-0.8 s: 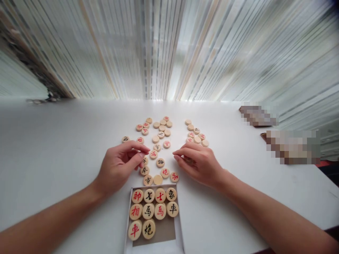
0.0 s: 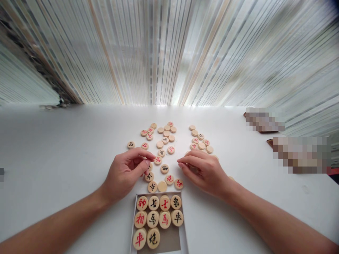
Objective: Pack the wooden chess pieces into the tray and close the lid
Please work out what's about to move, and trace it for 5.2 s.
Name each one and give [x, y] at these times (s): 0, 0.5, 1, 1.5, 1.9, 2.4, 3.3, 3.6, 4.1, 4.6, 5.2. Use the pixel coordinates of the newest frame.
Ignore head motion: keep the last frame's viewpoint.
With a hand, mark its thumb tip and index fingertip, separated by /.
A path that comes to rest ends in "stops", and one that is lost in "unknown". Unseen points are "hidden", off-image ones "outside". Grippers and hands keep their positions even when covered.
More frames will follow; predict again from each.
left hand: [150, 161]/[155, 160] [153, 162]/[157, 162] [153, 163]/[158, 163] [154, 163]/[159, 164] [154, 162]/[159, 163] [155, 162]/[158, 158] [156, 163]/[159, 159] [156, 164]/[159, 159] [158, 163]/[160, 159] [155, 163]/[159, 159] [143, 149]/[146, 153]
right hand: [182, 164]/[178, 166] [182, 164]/[178, 167] [184, 165]/[178, 164] [184, 167]/[178, 168] [182, 168]/[176, 169] [189, 162]/[180, 161] [185, 166]/[179, 166] [184, 167]/[179, 168] [184, 167]/[180, 168] [184, 167]/[179, 169] [184, 164]/[179, 165]

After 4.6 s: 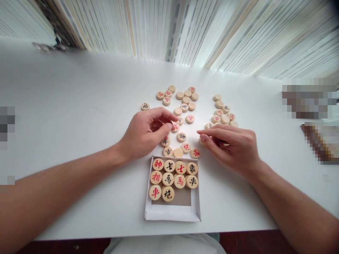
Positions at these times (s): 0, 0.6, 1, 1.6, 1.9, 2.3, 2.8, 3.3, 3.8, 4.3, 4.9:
left hand: [174, 128]/[177, 125] [161, 110]/[163, 117] [164, 116]/[166, 120] [162, 110]/[164, 114] [165, 112]/[166, 118] [168, 119]/[168, 124] [168, 124]/[170, 124] [168, 123]/[169, 124] [164, 109]/[164, 107] [162, 81]/[163, 78] [166, 97]/[170, 99]
right hand: [204, 138]/[197, 140] [204, 134]/[198, 135] [204, 133]/[198, 135] [204, 135]/[199, 137] [204, 136]/[199, 139] [202, 136]/[199, 139] [203, 137]/[199, 140] [203, 136]/[197, 139] [246, 104]/[237, 105] [245, 103]/[237, 102] [227, 117]/[221, 119]

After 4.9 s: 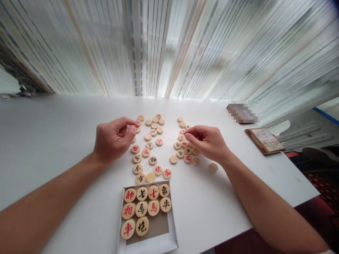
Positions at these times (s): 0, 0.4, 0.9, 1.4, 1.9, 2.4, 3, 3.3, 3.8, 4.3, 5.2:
round wooden chess piece with red 炮 character: [158, 170] [158, 170] [158, 170] [158, 171] [162, 162] [155, 162] [139, 151] stops
left hand: [134, 128]/[138, 128] [138, 134]/[138, 140] [140, 133]/[138, 140] [139, 133]/[139, 140] [138, 132]/[138, 139] [156, 164]/[159, 162] [142, 154]/[143, 151] [141, 153]/[146, 150] [143, 156]/[147, 153] [142, 155]/[149, 148] [144, 159]/[145, 145]
right hand: [186, 136]/[184, 137] [177, 152]/[177, 154] [164, 170]/[163, 168] [157, 170]/[159, 172] [161, 164]/[160, 166] [152, 170]/[156, 171] [135, 153]/[139, 156] [136, 153]/[139, 158] [135, 157]/[141, 159] [134, 155]/[140, 157] [136, 161]/[139, 148]

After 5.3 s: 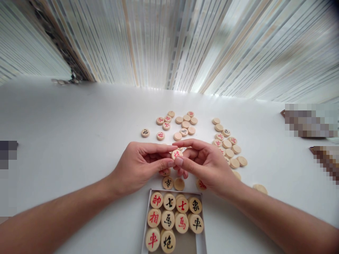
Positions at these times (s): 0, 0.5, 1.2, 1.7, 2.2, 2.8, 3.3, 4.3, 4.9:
left hand: [179, 163]/[184, 150] [181, 167]/[190, 151] [178, 165]/[185, 153] [179, 164]/[183, 151] [174, 159]/[180, 151] [177, 162]/[179, 147] [176, 156]/[180, 148] [176, 167]/[186, 158] [176, 164]/[183, 149]
right hand: [170, 166]/[171, 149] [174, 159]/[178, 166] [169, 171]/[174, 164] [173, 162]/[163, 156] [178, 161]/[167, 146] [178, 157]/[174, 147] [177, 161]/[174, 147] [172, 169]/[174, 162] [173, 169]/[170, 155]

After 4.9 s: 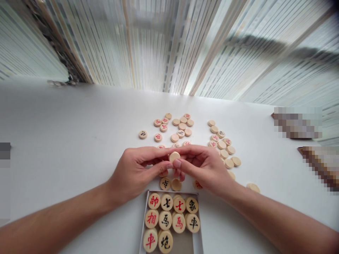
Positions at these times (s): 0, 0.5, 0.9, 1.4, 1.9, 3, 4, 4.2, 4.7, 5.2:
round wooden chess piece with red 炮 character: [175, 158] [175, 165] [174, 160] [172, 157] [188, 177] [182, 244] [180, 242] stops
left hand: [173, 165]/[180, 150] [174, 172]/[185, 160] [172, 164]/[182, 155] [171, 161]/[175, 151] [173, 171]/[179, 164] [172, 172]/[180, 170] [174, 172]/[180, 168] [174, 172]/[180, 169] stops
right hand: [170, 170]/[168, 156] [169, 173]/[174, 172] [172, 166]/[169, 165] [169, 166]/[168, 158] [187, 190]/[181, 177] outside outside outside outside [193, 234]/[193, 237]

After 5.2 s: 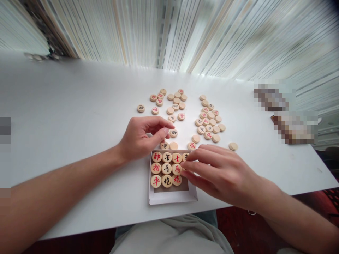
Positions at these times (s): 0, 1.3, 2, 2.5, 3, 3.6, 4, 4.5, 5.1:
round wooden chess piece with red 炮 character: hidden [158, 120] [158, 120] [159, 115] [167, 116] [168, 118] [168, 118] [169, 117] [172, 122]
left hand: [169, 131]/[174, 130] [141, 101]/[147, 101] [158, 119]/[159, 115] [160, 118]/[161, 113] [166, 121]/[170, 110] [169, 120]/[169, 118] [168, 120]/[171, 116] [169, 123]/[171, 112] [169, 130]/[176, 121]
right hand: [186, 168]/[186, 172] [177, 105]/[173, 107] [179, 112]/[173, 114] [175, 115]/[171, 118] [166, 118]/[165, 117] [166, 119]/[165, 121] [167, 117]/[165, 121] [168, 120]/[163, 114] [164, 126]/[169, 127]

